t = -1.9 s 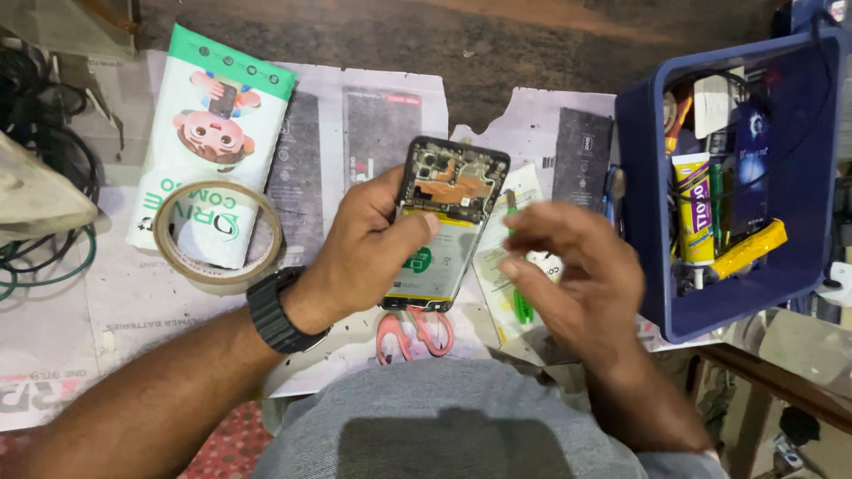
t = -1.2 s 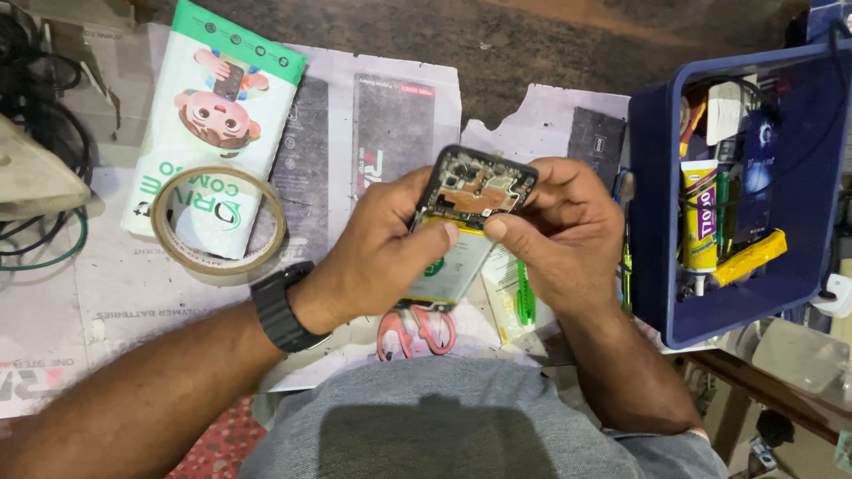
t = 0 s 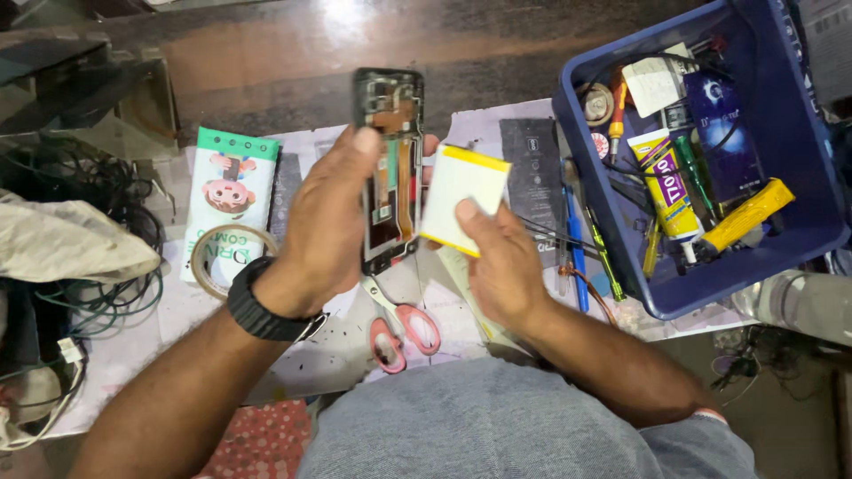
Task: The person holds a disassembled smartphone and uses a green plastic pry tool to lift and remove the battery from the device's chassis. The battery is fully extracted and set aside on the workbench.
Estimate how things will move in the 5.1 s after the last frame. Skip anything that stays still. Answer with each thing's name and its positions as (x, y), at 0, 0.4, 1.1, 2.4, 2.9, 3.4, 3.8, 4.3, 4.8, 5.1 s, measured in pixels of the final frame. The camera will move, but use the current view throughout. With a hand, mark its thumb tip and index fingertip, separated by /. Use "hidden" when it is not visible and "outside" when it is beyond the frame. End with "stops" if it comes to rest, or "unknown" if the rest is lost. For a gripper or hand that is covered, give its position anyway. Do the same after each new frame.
disassembled smartphone chassis: (391, 170) (385, 219) (355, 196) (447, 233) (439, 234) stops
white battery with yellow edges: (463, 200) (522, 208) (510, 223) (504, 232) (501, 236) (506, 234) (508, 239) stops
left hand: (366, 132)/(412, 113) (346, 178)/(409, 166) (321, 175)/(331, 158) (420, 231)/(419, 195) (416, 233)/(422, 202) (420, 242)/(433, 204) (423, 239)/(435, 206) (426, 249)/(439, 208) stops
right hand: (465, 205)/(442, 186) (532, 238)/(500, 169) (502, 267)/(514, 219) (513, 236)/(509, 220) (509, 233)/(528, 182) (514, 229)/(534, 180) (516, 236)/(539, 190) (518, 239)/(541, 197) stops

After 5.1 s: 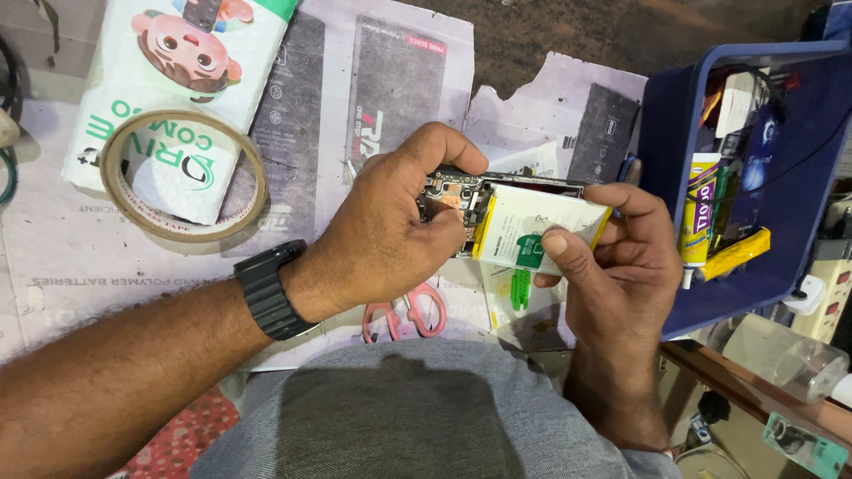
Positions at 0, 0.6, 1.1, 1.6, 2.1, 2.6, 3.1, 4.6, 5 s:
white battery with yellow edges: (541, 230) (537, 230) (536, 231) (535, 231) (538, 237) (534, 235) (533, 233) (526, 227) (524, 226)
left hand: (450, 207)/(476, 165) (451, 215)/(470, 173) (451, 212)/(471, 170) (452, 209)/(471, 170) (451, 210)/(467, 172) (447, 216)/(468, 174) (447, 215)/(466, 174) (453, 209)/(460, 171) (446, 205)/(454, 172)
right hand: (557, 231)/(591, 191) (554, 230)/(588, 193) (554, 231)/(587, 193) (552, 232)/(586, 193) (560, 238)/(589, 199) (552, 241)/(593, 198) (552, 237)/(592, 195) (538, 234)/(582, 193) (536, 233)/(578, 192)

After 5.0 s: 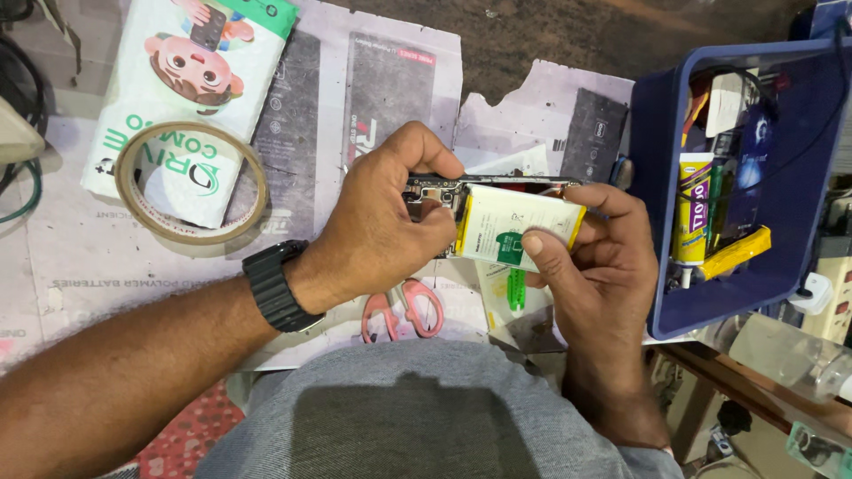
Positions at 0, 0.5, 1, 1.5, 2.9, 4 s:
disassembled smartphone chassis: (461, 204) (461, 205) (437, 196) (431, 187) (446, 210) (449, 213)
white battery with yellow edges: (520, 228) (521, 229) (498, 217) (488, 208) (511, 228) (513, 230)
left hand: (444, 209)/(451, 177) (448, 203)/(455, 175) (440, 200)/(442, 173) (429, 191)/(431, 163) (441, 211)/(442, 179) (435, 201)/(445, 176)
right hand: (533, 234)/(573, 193) (534, 234)/(572, 193) (508, 228)/(541, 183) (494, 218)/(523, 172) (522, 234)/(562, 188) (523, 238)/(562, 193)

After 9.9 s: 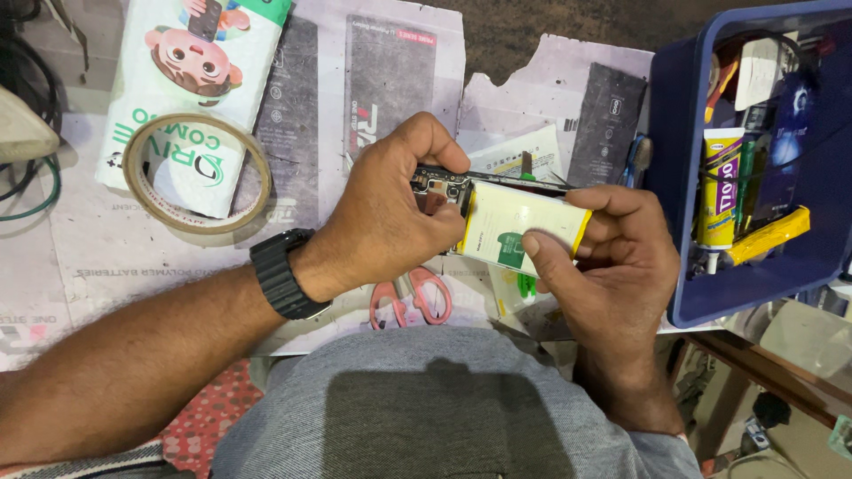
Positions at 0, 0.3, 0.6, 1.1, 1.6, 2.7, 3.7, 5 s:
disassembled smartphone chassis: (461, 201) (460, 202) (458, 202) (459, 203) (458, 209) (459, 206) (463, 214) (468, 218)
left hand: (450, 207)/(455, 171) (452, 211)/(453, 174) (447, 213)/(449, 177) (447, 212)/(452, 176) (439, 203)/(455, 173) (450, 216)/(456, 183) (439, 193)/(462, 176) (441, 192)/(466, 181)
right hand: (535, 238)/(577, 198) (531, 245)/(571, 202) (528, 247)/(568, 204) (528, 247)/(566, 202) (530, 246)/(571, 203) (528, 259)/(561, 209) (538, 247)/(571, 203) (549, 249)/(578, 206)

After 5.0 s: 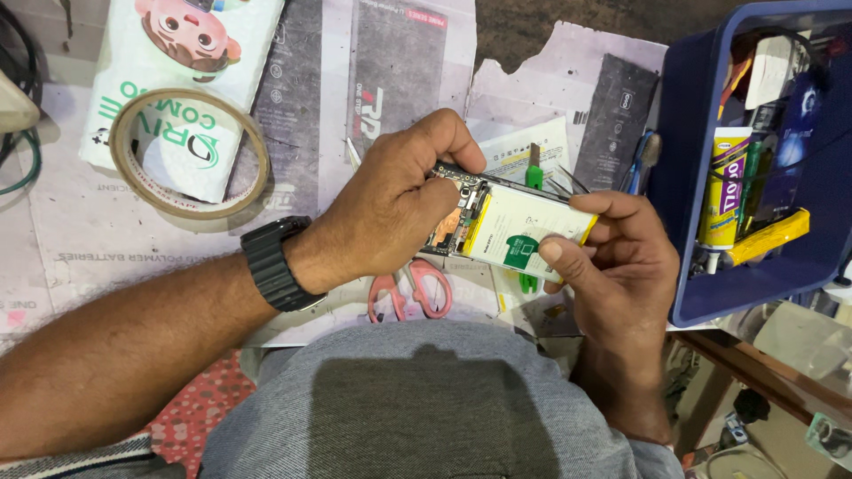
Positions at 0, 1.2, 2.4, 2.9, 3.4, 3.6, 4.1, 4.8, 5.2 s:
left hand: (444, 183)/(469, 172) (451, 197)/(467, 171) (443, 201)/(467, 168) (452, 207)/(468, 169) (451, 209)/(465, 173) (450, 209)/(462, 175) (445, 208)/(463, 174) (442, 196)/(459, 172) (443, 206)/(463, 173)
right hand: (550, 245)/(581, 201) (549, 245)/(577, 201) (541, 244)/(571, 205) (543, 243)/(574, 203) (535, 247)/(568, 208) stops

